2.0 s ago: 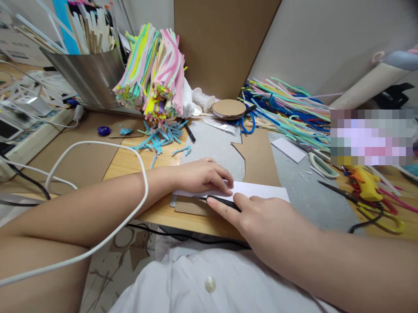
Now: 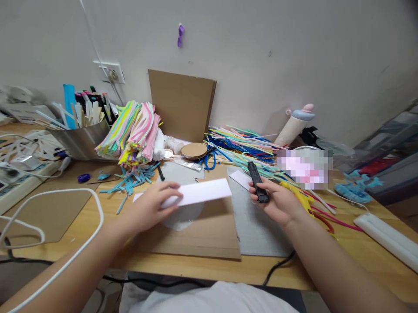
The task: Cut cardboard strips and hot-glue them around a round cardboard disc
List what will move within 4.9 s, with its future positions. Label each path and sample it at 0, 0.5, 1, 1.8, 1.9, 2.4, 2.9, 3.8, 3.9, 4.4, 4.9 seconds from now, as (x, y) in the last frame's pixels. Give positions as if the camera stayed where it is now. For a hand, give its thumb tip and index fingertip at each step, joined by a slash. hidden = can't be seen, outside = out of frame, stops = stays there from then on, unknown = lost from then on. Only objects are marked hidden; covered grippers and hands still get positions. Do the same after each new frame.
black utility knife: (257, 183) (257, 186) (257, 186) (251, 193) (251, 196) (279, 185) (286, 189) (288, 192) (295, 211) (293, 233) (271, 193)
white strip template: (189, 193) (187, 149) (216, 145) stops
cardboard sheet with round cutout: (210, 224) (210, 224) (210, 224) (213, 224) (218, 225) (239, 221) (240, 200) (243, 184) (254, 185) (259, 189) (236, 189)
left hand: (177, 206)/(183, 200) (186, 159)/(183, 154) (217, 144)/(220, 132) (176, 260)/(180, 231) (179, 268)/(184, 239) (179, 251)/(194, 249) (203, 203)/(198, 189) (197, 183)/(197, 185) (199, 184)/(197, 186) (201, 190)/(197, 188) (202, 191)/(199, 195)
right hand: (254, 185)/(254, 178) (256, 178)/(250, 177) (255, 180)/(249, 179) (243, 191)/(238, 191) (239, 197)/(237, 196) (262, 200)/(265, 189) (263, 194)/(273, 188) (261, 193)/(269, 191) (259, 203)/(270, 205) (253, 215)/(263, 220) (249, 198)/(256, 192)

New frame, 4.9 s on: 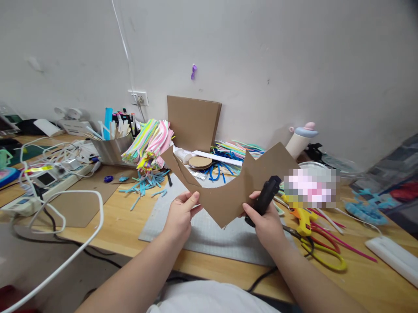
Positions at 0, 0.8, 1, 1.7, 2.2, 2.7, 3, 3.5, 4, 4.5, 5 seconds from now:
black utility knife: (264, 199) (264, 194) (267, 186) (238, 174) (235, 186) (239, 186) (241, 182) (239, 185) (237, 189) (236, 193) (237, 188)
cardboard sheet with round cutout: (234, 195) (220, 191) (207, 192) (200, 195) (203, 197) (204, 200) stops
left hand: (201, 191)/(199, 196) (193, 161)/(189, 156) (194, 164)/(192, 159) (192, 167)/(195, 162) (196, 172)/(197, 168) (198, 171)/(200, 170) (202, 170)/(203, 167) (203, 170)/(204, 167) (202, 169)/(203, 168) (201, 168)/(199, 169) (198, 165)/(192, 168)
right hand: (243, 203)/(251, 198) (256, 193)/(259, 193) (261, 191)/(263, 188) (241, 191)/(239, 167) (248, 209)/(238, 177) (262, 218)/(240, 180) (271, 221)/(240, 176) unknown

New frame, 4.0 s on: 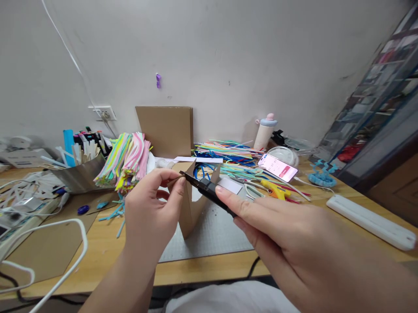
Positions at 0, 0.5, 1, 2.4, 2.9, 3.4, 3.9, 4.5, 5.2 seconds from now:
black utility knife: (214, 194) (214, 197) (214, 193) (212, 198) (217, 180) (209, 188) (207, 186) (207, 193) (205, 195)
left hand: (182, 180)/(182, 179) (181, 180)/(178, 181) (177, 178)/(172, 182) (175, 177)/(171, 181) (172, 178)/(167, 179) (174, 179)/(170, 179) (175, 179)/(171, 179) (175, 176)/(171, 178) (190, 163)/(174, 175)
right hand: (248, 224)/(215, 195) (247, 228)/(215, 197) (236, 210)/(215, 191) (235, 218)/(209, 194) (241, 204)/(217, 176) (227, 205)/(206, 182) (227, 203)/(206, 182) (225, 210)/(205, 190) (227, 214)/(205, 193)

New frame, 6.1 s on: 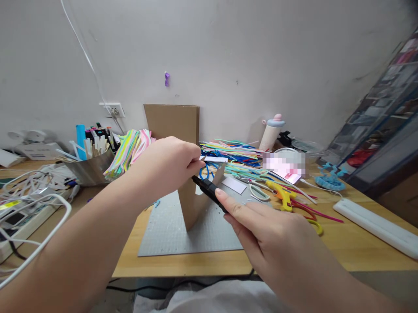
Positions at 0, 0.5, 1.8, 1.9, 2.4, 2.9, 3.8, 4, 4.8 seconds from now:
black utility knife: (213, 192) (213, 189) (214, 193) (215, 193) (221, 216) (219, 212) (213, 209) (217, 214) (241, 233)
cardboard sheet with round cutout: (195, 203) (204, 208) stops
left hand: (199, 163)/(185, 173) (200, 157)/(188, 162) (186, 184)/(190, 186) (186, 184)/(190, 187) (183, 181)/(183, 189) (185, 193)/(187, 197) (196, 177)/(187, 194) (197, 177)/(187, 194) (192, 197)/(188, 200)
right hand: (235, 216)/(214, 193) (234, 207)/(215, 187) (236, 214)/(215, 192) (237, 216)/(216, 194) (243, 233)/(221, 214) (240, 231)/(219, 210) (233, 228)/(213, 209) (237, 234)/(218, 215) (249, 240)/(238, 223)

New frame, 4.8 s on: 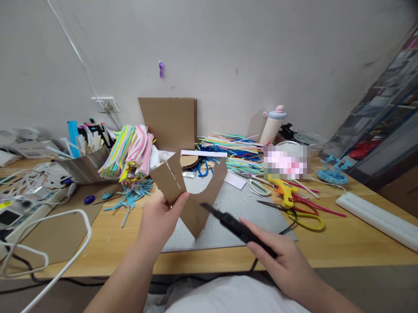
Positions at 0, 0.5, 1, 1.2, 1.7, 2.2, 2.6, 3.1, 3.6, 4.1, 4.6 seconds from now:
black utility knife: (240, 230) (237, 210) (244, 204) (256, 207) (265, 208) (248, 193) (242, 199) (245, 203) (239, 199) (230, 197) (224, 232)
cardboard sheet with round cutout: (199, 207) (213, 210) (214, 208) (221, 207) (224, 204) (218, 209) (215, 210) (215, 213) (211, 206) (206, 219) (202, 211)
left hand: (188, 195)/(185, 198) (182, 202)/(186, 197) (195, 214)/(193, 198) (190, 203)/(191, 198) (184, 210)/(188, 201) (189, 229)/(189, 219) (189, 226)/(191, 229) (194, 233)/(193, 226) (186, 233)/(191, 222) (195, 246)/(199, 238) (193, 243)/(198, 235)
right hand: (249, 239)/(238, 221) (228, 215)/(229, 215) (228, 215)/(236, 206) (234, 217)/(243, 208) (238, 218)/(251, 209) (235, 207)/(238, 194) (231, 210)/(234, 203) (234, 212)/(237, 205) (227, 207)/(231, 203) (229, 207)/(226, 195) (242, 240)/(219, 231)

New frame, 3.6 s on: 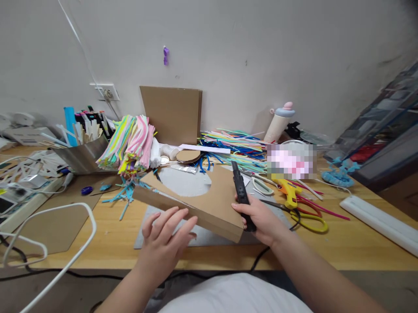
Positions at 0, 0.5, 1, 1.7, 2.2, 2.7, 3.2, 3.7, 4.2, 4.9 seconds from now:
black utility knife: (243, 197) (233, 195) (225, 229) (222, 222) (221, 223) (227, 223) (236, 224) (245, 225) (253, 226) (239, 220)
cardboard sheet with round cutout: (214, 203) (208, 216) (204, 208) (204, 208) (204, 208) (204, 208) (204, 208) (204, 208) (204, 208) (208, 206)
left hand: (187, 230)/(193, 218) (195, 242)/(199, 235) (193, 239)/(198, 231) (194, 235)/(198, 234) (197, 233)/(200, 225) (197, 233)/(199, 226) (198, 234)/(199, 226) (197, 234)/(199, 227) (197, 233)/(199, 227) (200, 234)/(203, 225)
right hand: (231, 205)/(235, 200) (231, 205)/(229, 192) (244, 239)/(220, 229) (244, 237)/(210, 225) (235, 236)/(205, 226) (247, 240)/(212, 227) (259, 238)/(219, 229) (265, 238)/(226, 229) (275, 230)/(235, 231) (261, 226)/(229, 218)

